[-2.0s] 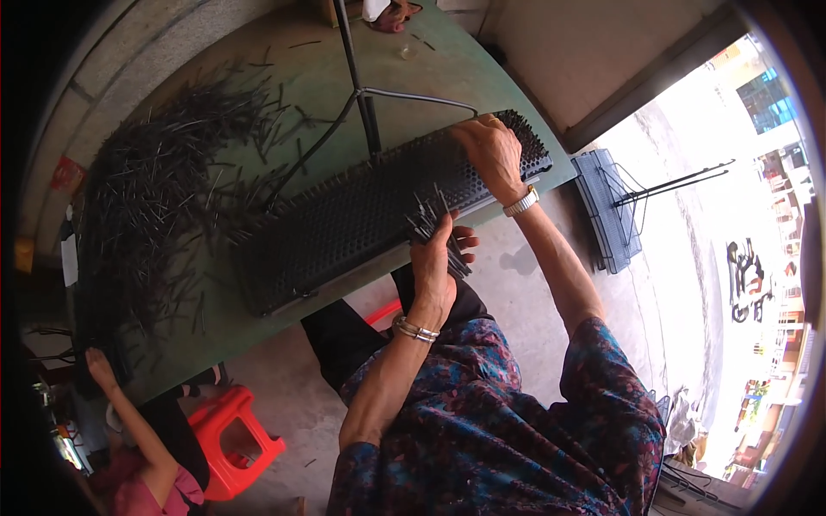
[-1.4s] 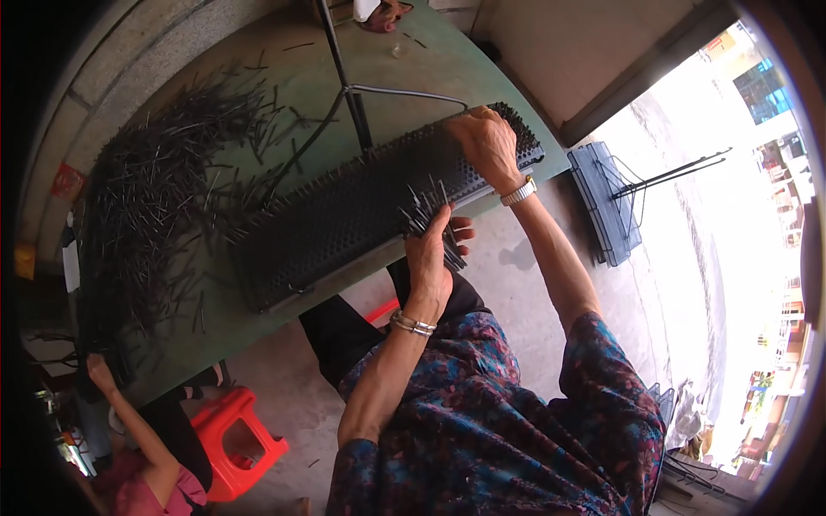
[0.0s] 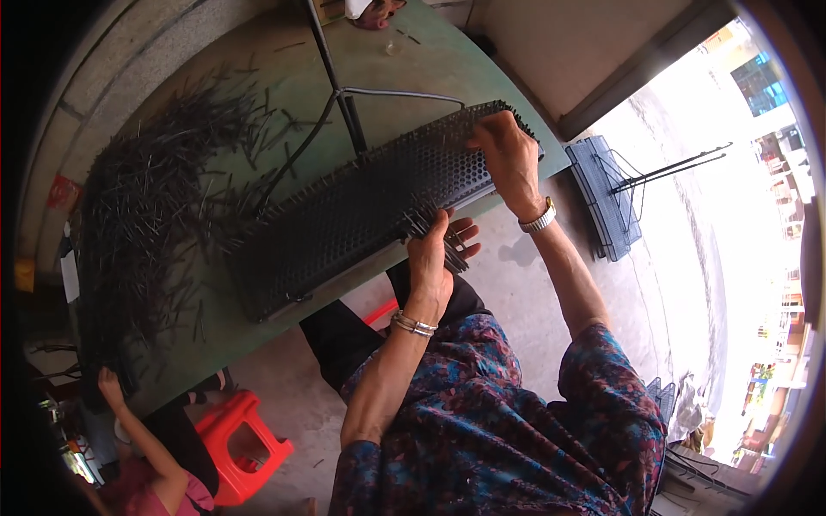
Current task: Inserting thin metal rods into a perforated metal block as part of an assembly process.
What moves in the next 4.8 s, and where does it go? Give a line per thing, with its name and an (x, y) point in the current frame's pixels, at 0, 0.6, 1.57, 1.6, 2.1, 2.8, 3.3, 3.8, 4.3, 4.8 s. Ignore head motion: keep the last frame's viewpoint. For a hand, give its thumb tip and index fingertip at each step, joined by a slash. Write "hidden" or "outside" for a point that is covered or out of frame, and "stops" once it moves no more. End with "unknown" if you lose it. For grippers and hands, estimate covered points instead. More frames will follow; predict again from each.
right hand: (480, 128)/(484, 127) (471, 133)/(474, 133) (455, 135)/(461, 126) (455, 135)/(463, 125) (453, 194)/(454, 197) (488, 127)/(491, 127) (472, 131)/(475, 129) (463, 134)/(465, 129) (462, 152)/(465, 138) (446, 196)/(446, 199)

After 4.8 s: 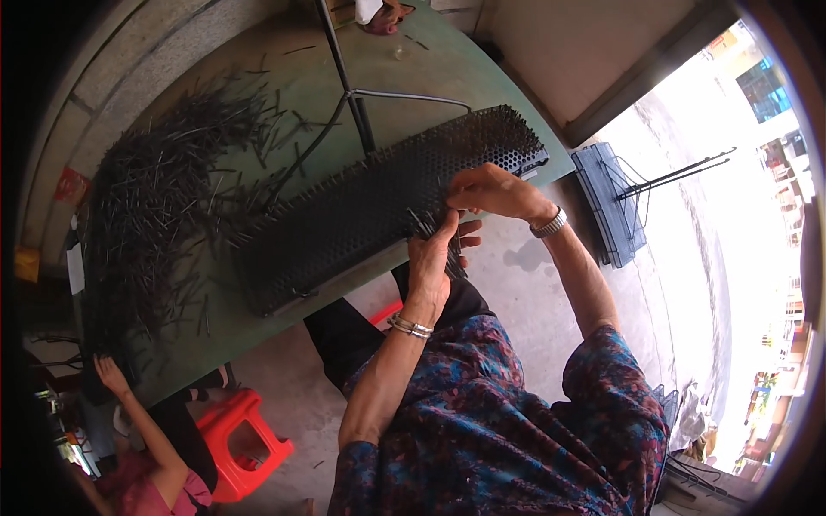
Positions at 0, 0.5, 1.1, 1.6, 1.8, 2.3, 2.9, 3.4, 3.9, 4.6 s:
right hand: (452, 197)/(452, 201) (462, 122)/(463, 119) (442, 120)/(443, 119) (437, 132)/(435, 129) (437, 131)/(438, 125) (436, 194)/(440, 190) (449, 189)/(449, 193) (470, 143)/(468, 145) (469, 120)/(469, 120) (468, 123)/(469, 122)

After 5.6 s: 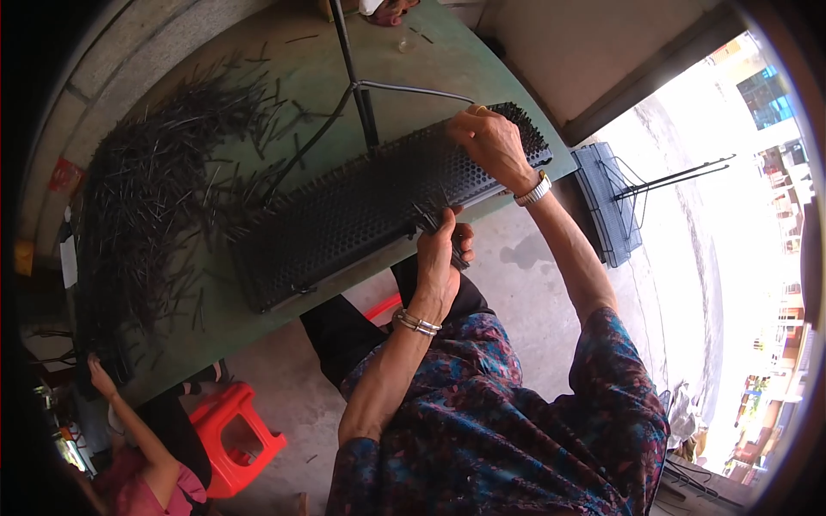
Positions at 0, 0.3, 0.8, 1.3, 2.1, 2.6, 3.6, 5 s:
right hand: (457, 130)/(455, 124) (454, 135)/(455, 129) (459, 126)/(460, 125) (461, 130)/(460, 122) (455, 195)/(457, 198) (504, 134)/(501, 133) (486, 129)/(483, 125) (481, 132)/(480, 130)

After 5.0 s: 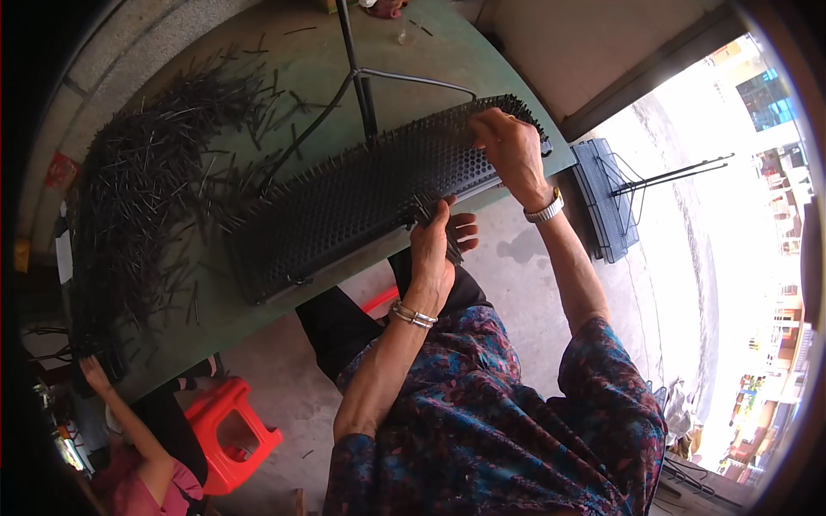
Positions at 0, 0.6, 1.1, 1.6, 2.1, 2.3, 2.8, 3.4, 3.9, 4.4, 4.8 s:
bundle of thin dark metal rods: (432, 223) (432, 221) (438, 218) (455, 222) (448, 216) (447, 219) (446, 218) (447, 218) (452, 215) stops
left hand: (444, 200)/(455, 199) (447, 199)/(456, 199) (455, 201)/(463, 199) (480, 211)/(484, 212) (457, 199)/(466, 199) (456, 201)/(465, 199) (456, 202)/(464, 203) (456, 202)/(466, 203) (462, 199)/(476, 204) (468, 200)/(479, 205) (471, 200)/(482, 204)
right hand: (479, 123)/(479, 121) (475, 131)/(474, 123) (469, 131)/(468, 123) (484, 191)/(481, 191) (532, 120)/(529, 117) (529, 121)/(527, 119) (529, 118)/(526, 116) (517, 126)/(515, 124) (503, 131)/(501, 121) (505, 128)/(503, 123) (508, 131)/(512, 119)

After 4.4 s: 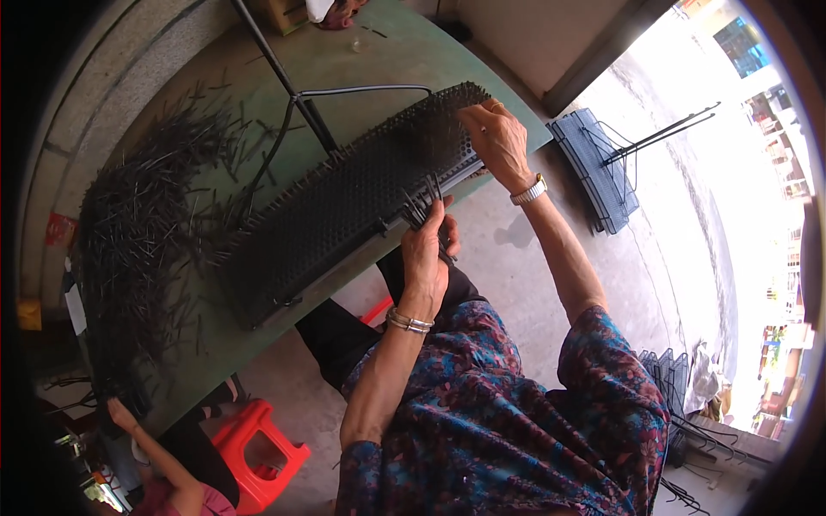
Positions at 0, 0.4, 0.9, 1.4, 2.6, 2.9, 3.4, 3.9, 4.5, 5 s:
left hand: (436, 197)/(451, 199) (439, 196)/(453, 197) (453, 199)/(464, 200) (437, 194)/(451, 198) (424, 199)/(438, 199) (427, 198)/(443, 198) stops
right hand: (466, 116)/(463, 111) (468, 118)/(471, 106) (451, 181)/(449, 183) (504, 108)/(502, 106) (477, 112)/(477, 106) stops

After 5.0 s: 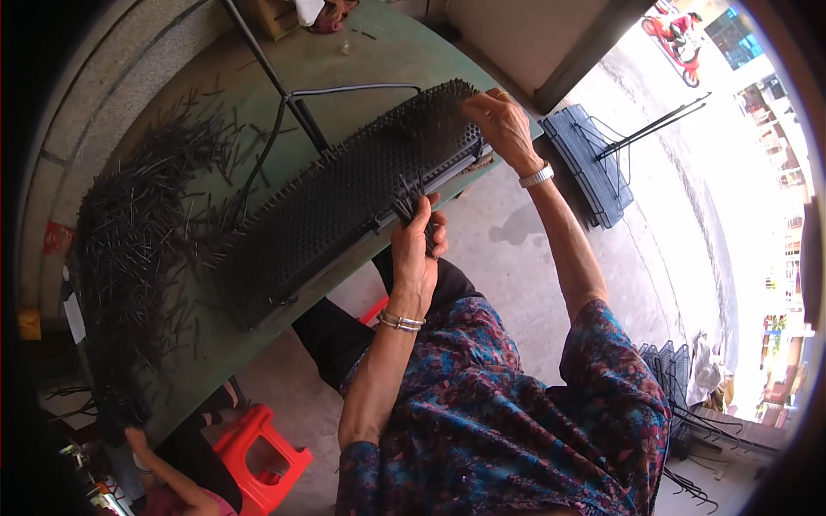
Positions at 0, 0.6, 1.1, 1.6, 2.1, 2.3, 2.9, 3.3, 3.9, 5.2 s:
bundle of thin dark metal rods: (413, 210) (415, 212) (416, 211) (414, 211) (418, 208) (422, 209) (438, 201) (414, 214) (419, 206) (431, 205)
left hand: (423, 195)/(436, 196) (423, 197)/(438, 198) (424, 196)/(440, 198) (423, 197)/(437, 199) (427, 193)/(443, 196) (435, 195)/(450, 198) (449, 189)/(463, 200) (418, 193)/(430, 199) (430, 193)/(443, 196) (442, 194)/(453, 201)
right hand: (468, 110)/(466, 104) (468, 112)/(464, 104) (466, 111)/(463, 103) (459, 103)/(458, 97) (459, 115)/(464, 103) (437, 175)/(436, 170) (466, 165)/(466, 172) (485, 100)/(486, 99) (464, 111)/(464, 108) (448, 185)/(447, 190)

